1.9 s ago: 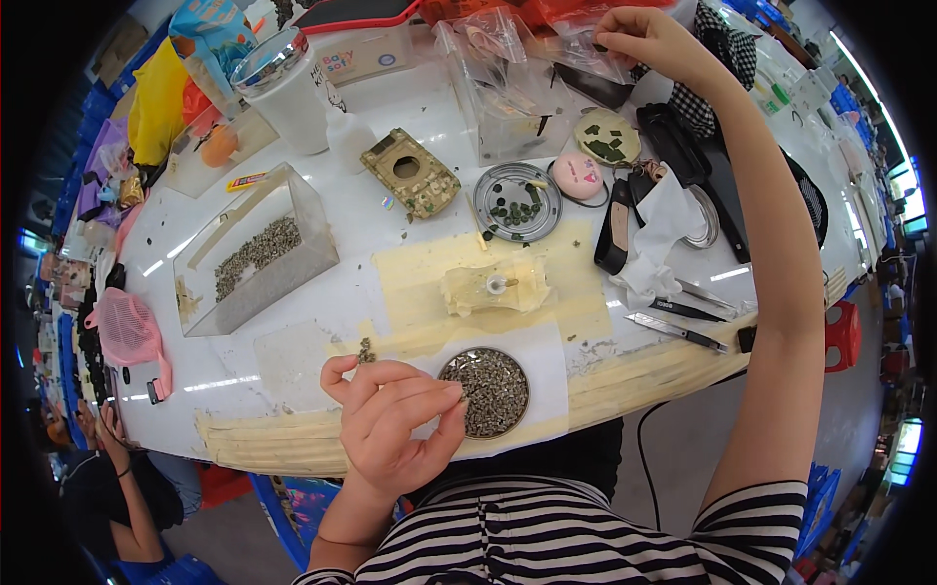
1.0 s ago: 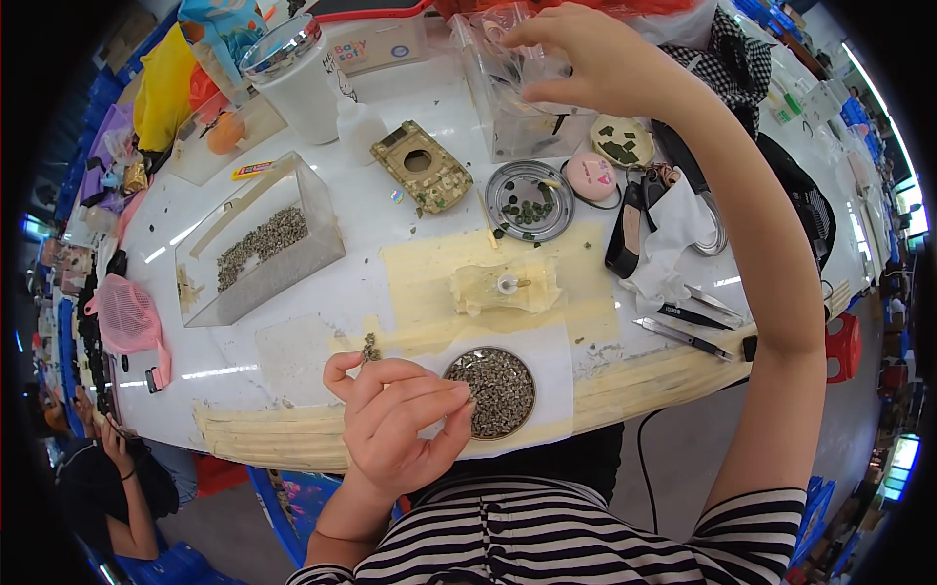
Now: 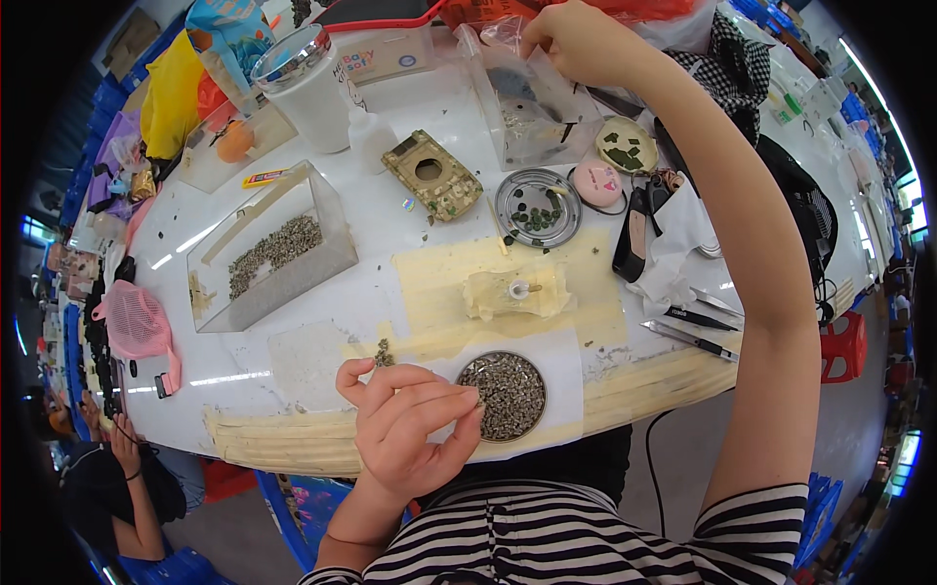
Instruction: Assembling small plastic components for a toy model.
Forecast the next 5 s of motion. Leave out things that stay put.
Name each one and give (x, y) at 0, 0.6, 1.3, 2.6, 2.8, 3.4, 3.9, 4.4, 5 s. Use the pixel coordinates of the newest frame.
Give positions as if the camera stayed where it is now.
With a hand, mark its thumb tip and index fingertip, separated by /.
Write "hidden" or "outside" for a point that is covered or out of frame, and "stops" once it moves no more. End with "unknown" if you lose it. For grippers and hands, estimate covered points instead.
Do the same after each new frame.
tiny camouflage plastic part: (480, 398) (472, 391) (487, 386) (521, 421) (516, 419) (510, 410) (504, 394) (502, 382) (522, 396)
left hand: (464, 404)/(468, 400) (464, 394)/(461, 385) (472, 393)/(469, 393) (509, 427)/(513, 422) (507, 426)/(510, 420) (496, 419)/(501, 413) (494, 404)/(492, 397) (488, 393)/(487, 388) (500, 409)/(507, 404)
right hand: (543, 64)/(534, 59) (540, 377)/(537, 347) (496, 397)/(497, 386) (530, 418)/(522, 413) (525, 418)/(518, 412) (517, 412)/(515, 407) (524, 397)/(513, 388) (519, 392)/(513, 375) (518, 401)/(521, 392)

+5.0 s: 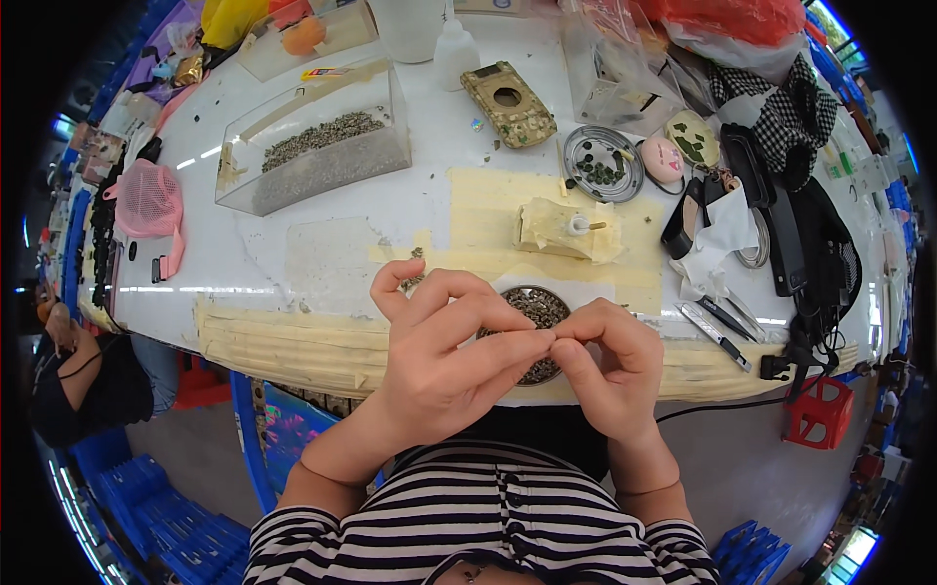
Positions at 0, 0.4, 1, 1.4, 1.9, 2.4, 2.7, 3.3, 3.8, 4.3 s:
tiny camouflage plastic part: (553, 339) (514, 323) (530, 332) (543, 326) (398, 251) hidden hidden hidden hidden hidden
tiny camouflage plastic part: hidden hidden hidden hidden hidden hidden hidden hidden (497, 291) (509, 309)
left hand: (525, 348)/(539, 341) (496, 332)/(502, 324) (516, 342)/(515, 333) (522, 339)/(525, 329) (390, 262)/(387, 255) (416, 258)/(414, 249) (410, 259)/(407, 252) (446, 289)/(457, 263) (469, 289)/(489, 270) (486, 318)/(497, 294)
right hand: (547, 344)/(551, 335) (574, 328)/(585, 326) (533, 365)/(538, 321) (542, 359)/(553, 316) (548, 349)/(555, 319) (547, 346)/(551, 322) (548, 346)/(552, 324) (538, 349)/(542, 323) (511, 321)/(518, 302) (520, 311)/(528, 301)

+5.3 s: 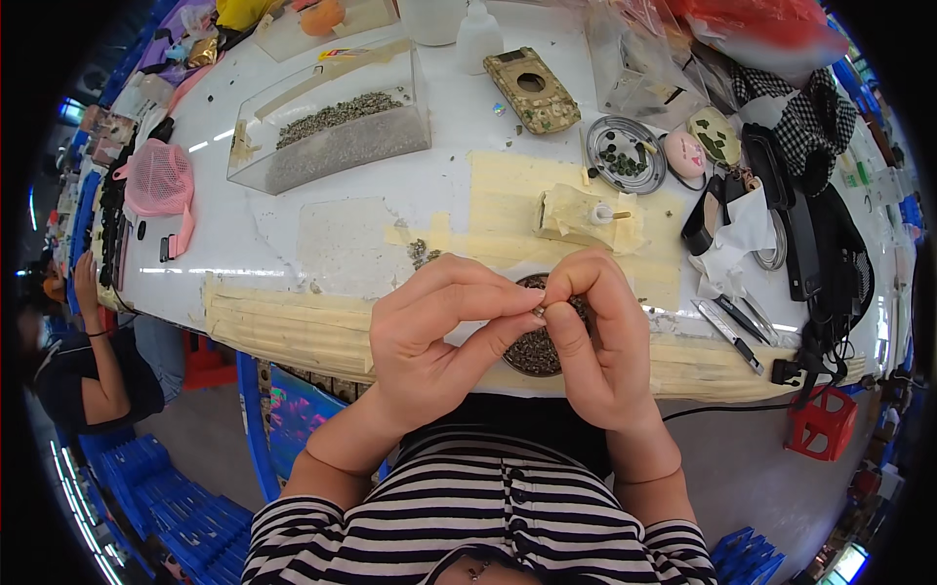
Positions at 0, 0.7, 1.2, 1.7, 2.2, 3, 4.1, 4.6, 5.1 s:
tiny camouflage plastic part: (540, 310) (541, 306) (541, 300) (549, 282) (542, 281) (551, 286) (536, 281) (544, 287) (548, 302)
thin brown glue applicator stick: (619, 215) (619, 215) (619, 215) (619, 215) (643, 254) (602, 262) (620, 217) stops
left hand: (528, 321)/(532, 293) (524, 311)/(530, 293) (526, 309)/(529, 289) (526, 291)/(529, 275) (525, 291)/(525, 274) (529, 297)/(531, 277) (523, 289)/(528, 270) (519, 294)/(532, 278) (528, 315)/(543, 293)
right hand: (541, 305)/(546, 301) (545, 303)/(550, 298) (546, 302)/(549, 292) (641, 232)/(654, 213) (636, 250)/(652, 244) (601, 260)/(615, 261) (622, 223)/(639, 213) (553, 300)/(568, 272) (546, 316)/(529, 297)

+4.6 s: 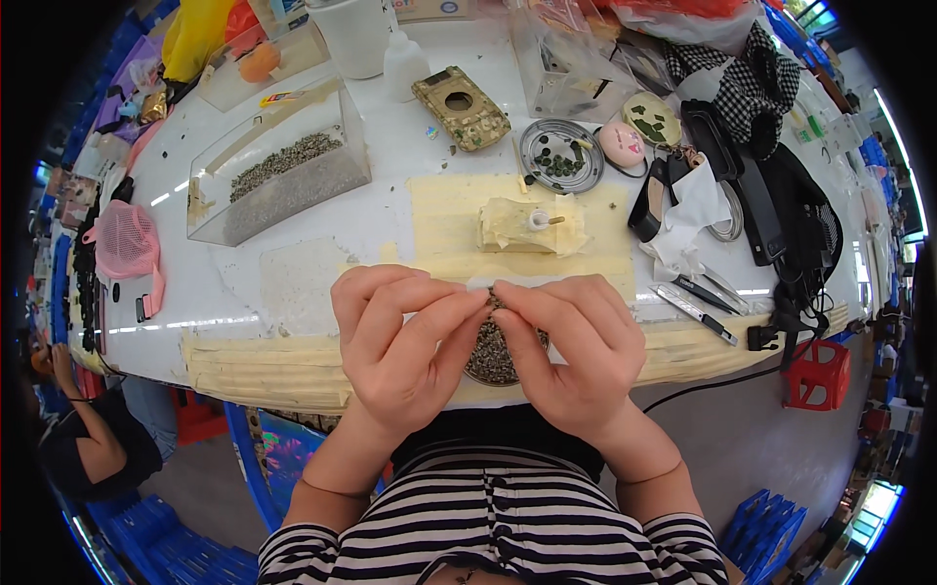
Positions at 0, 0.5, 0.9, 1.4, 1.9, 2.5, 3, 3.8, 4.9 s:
tiny camouflage plastic part: (492, 300) (498, 314) (488, 305) (497, 305) (500, 313) (493, 311) (494, 307) (501, 320) (506, 299)
left hand: (471, 310)/(478, 294) (482, 329)/(489, 307) (478, 314)/(475, 295) (481, 319)/(482, 302) (483, 331)/(485, 312) (479, 323)/(479, 306) (479, 318)/(479, 301) (486, 329)/(488, 313) (485, 306)/(490, 299)
right hand: (503, 311)/(511, 283) (497, 328)/(480, 312) (498, 323)/(498, 300) (501, 324)/(507, 291) (487, 341)/(483, 318) (490, 331)/(490, 303) (496, 321)/(503, 298) (503, 315)/(505, 312) (507, 290)/(510, 296)

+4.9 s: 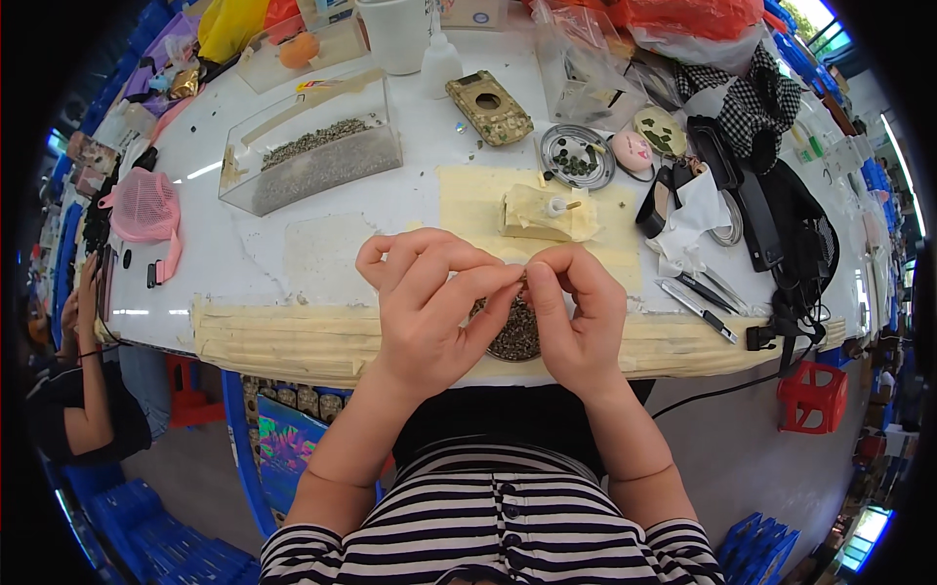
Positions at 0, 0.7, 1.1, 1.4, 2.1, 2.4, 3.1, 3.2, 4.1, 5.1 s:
tiny camouflage plastic part: (524, 276) (509, 259) (508, 272) (515, 283) (516, 283) (523, 289) (513, 278) (514, 278) (502, 273) (505, 275)
thin brown glue applicator stick: (572, 205) (572, 205) (572, 205) (572, 205) (572, 205) (572, 205) (572, 205) (572, 205) (572, 204) (561, 255)
left hand: (504, 283)/(511, 272) (487, 265)/(493, 258) (493, 281)/(494, 271) (497, 293)/(497, 282) (496, 293)/(504, 277) (502, 300)/(512, 282) (496, 289)/(499, 277) (496, 290)/(499, 276) (484, 284)/(489, 272) (488, 286)/(492, 272)
right hand: (525, 269)/(527, 275) (522, 265)/(517, 252) (512, 287)/(516, 270) (514, 295)/(518, 267) (516, 297)/(514, 280) (523, 294)/(525, 285) (517, 292)/(522, 269) (516, 293)/(520, 264) (579, 210)/(588, 195) (558, 243)/(569, 247)

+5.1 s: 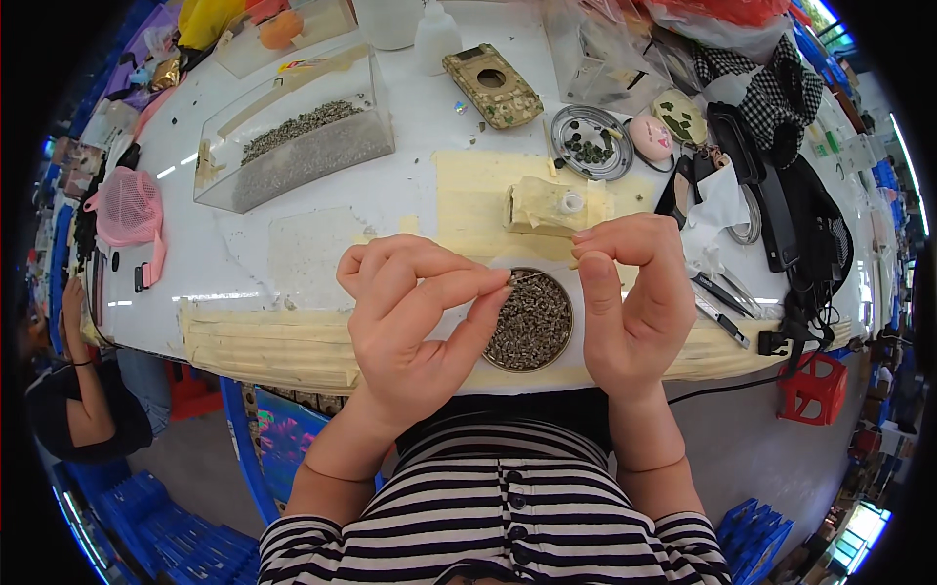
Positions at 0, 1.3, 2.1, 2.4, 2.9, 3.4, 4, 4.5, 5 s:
thin brown glue applicator stick: (575, 263) (591, 195) stops
left hand: (492, 291)/(496, 279) (495, 303)/(502, 297) (498, 306)/(508, 293) (496, 301)/(501, 289) (496, 305)/(506, 293) (498, 308)/(510, 300) (493, 296)/(497, 285) (500, 305)/(506, 290) (497, 301)/(504, 290)
right hand: (572, 249)/(585, 254) (517, 299)/(531, 289) (516, 309)/(529, 288) (513, 305)/(522, 280) (514, 308)/(527, 292) (510, 310)/(517, 295) (509, 307)/(519, 277) stops

